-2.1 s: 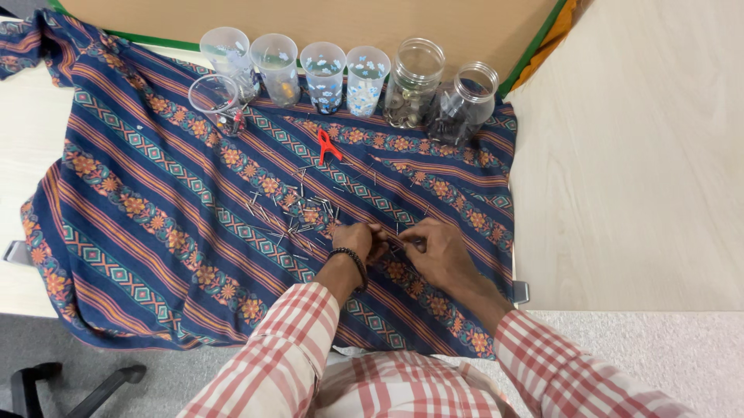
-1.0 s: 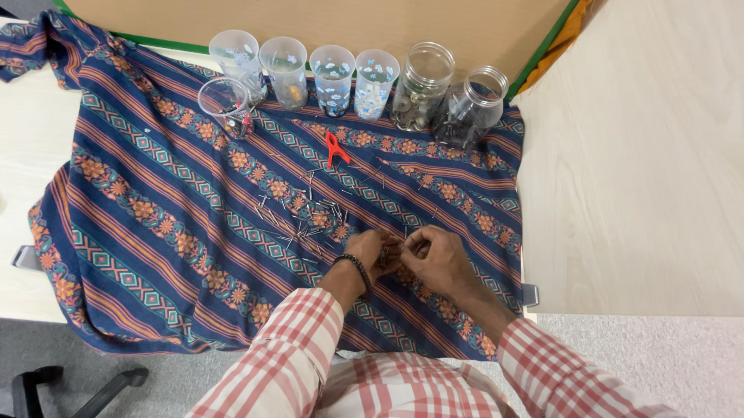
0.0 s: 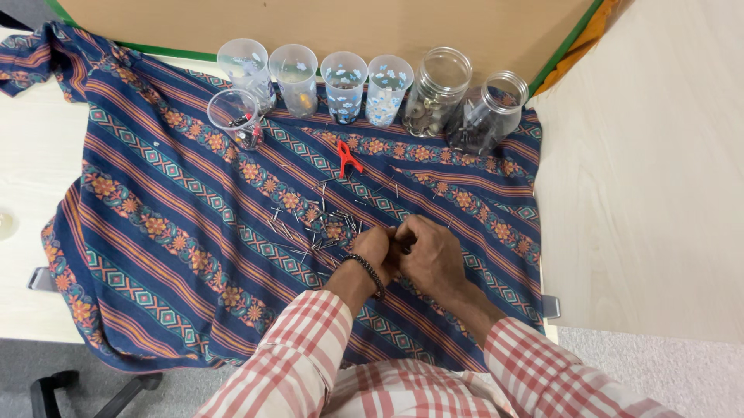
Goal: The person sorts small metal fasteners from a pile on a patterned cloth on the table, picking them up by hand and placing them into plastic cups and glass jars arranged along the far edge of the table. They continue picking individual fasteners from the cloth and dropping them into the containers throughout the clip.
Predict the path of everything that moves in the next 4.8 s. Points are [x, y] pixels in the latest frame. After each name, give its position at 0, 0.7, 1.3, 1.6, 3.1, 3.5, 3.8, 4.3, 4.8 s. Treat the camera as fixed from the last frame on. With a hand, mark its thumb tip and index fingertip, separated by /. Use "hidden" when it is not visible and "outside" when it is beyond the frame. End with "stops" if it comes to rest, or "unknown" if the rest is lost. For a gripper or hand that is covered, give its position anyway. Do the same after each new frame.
handful of small metal nails: [393, 247] [369, 224] [365, 216] hidden hidden hidden hidden [381, 173] [361, 99]
left hand: [391, 229]/[400, 235] [368, 213]/[387, 204] [354, 208]/[365, 209] [318, 183]/[323, 189] [328, 124]/[340, 139] [360, 124]/[373, 147] [353, 118]/[374, 130] [325, 127]/[343, 136] [319, 126]/[337, 133]
right hand: [392, 243]/[402, 239] [357, 219]/[370, 194] [364, 194]/[364, 190] [338, 168]/[339, 164] [350, 137]/[345, 144] [375, 150]/[356, 150] [385, 155]/[374, 151] [389, 158]/[380, 157] [375, 88]/[359, 91]

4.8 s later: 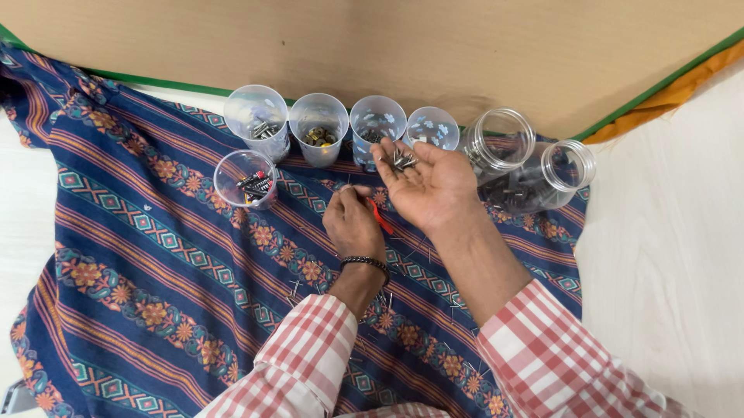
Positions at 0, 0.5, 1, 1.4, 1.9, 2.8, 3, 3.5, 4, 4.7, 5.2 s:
handful of small metal nails: [402, 159] [405, 150] [371, 134] hidden hidden hidden hidden hidden hidden hidden hidden
left hand: [346, 185]/[368, 193] [348, 183]/[370, 191] [354, 178]/[378, 190] [357, 183]/[379, 193] [387, 226]/[394, 230] [454, 358]/[458, 341] [441, 340]/[443, 336] [439, 335]/[446, 319] [441, 345]/[439, 330] [446, 344]/[443, 336] [467, 344]/[469, 330]
right hand: [419, 145]/[398, 145] [421, 131]/[404, 133] [442, 89]/[392, 125] [440, 94]/[385, 119] [424, 201]/[413, 197] [499, 354]/[487, 340] [497, 369]/[488, 356] [498, 374]/[500, 369] [502, 376]/[503, 370] [500, 364]/[492, 356] [494, 357]/[494, 345]

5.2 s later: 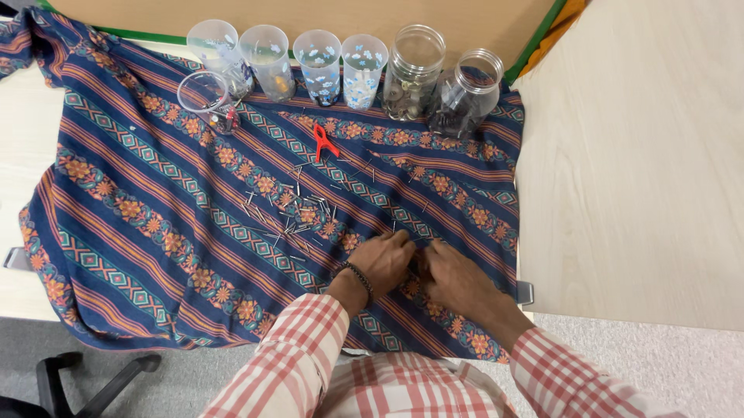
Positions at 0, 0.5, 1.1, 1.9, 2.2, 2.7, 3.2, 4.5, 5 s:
left hand: [403, 262]/[407, 250] [409, 277]/[414, 268] [401, 248]/[402, 240] [396, 233]/[390, 230] [398, 243]/[389, 224] [398, 243]/[391, 226] [393, 237]/[406, 224] [391, 216]/[391, 219] [414, 237]/[405, 245]
right hand: [429, 275]/[431, 265] [442, 244]/[440, 234] [419, 273]/[414, 266] [409, 282]/[417, 275] [405, 286]/[415, 275] [436, 250]/[438, 250] [422, 248]/[423, 239] [427, 248]/[434, 251] [452, 236]/[452, 240]

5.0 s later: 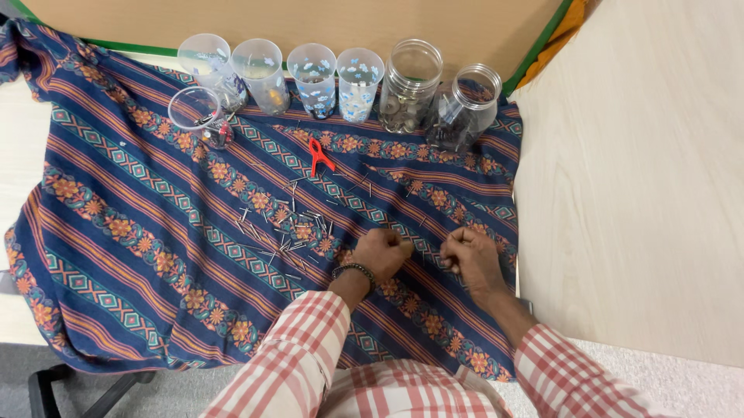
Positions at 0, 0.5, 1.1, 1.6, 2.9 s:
left hand: [408, 247]/[399, 254] [412, 239]/[416, 231] [408, 247]/[406, 242] [417, 250]/[401, 237] [390, 235]/[394, 230]
right hand: [447, 246]/[447, 249] [420, 257]/[429, 249] [425, 255]/[438, 259] [412, 260]/[434, 258] [403, 290]/[406, 282]

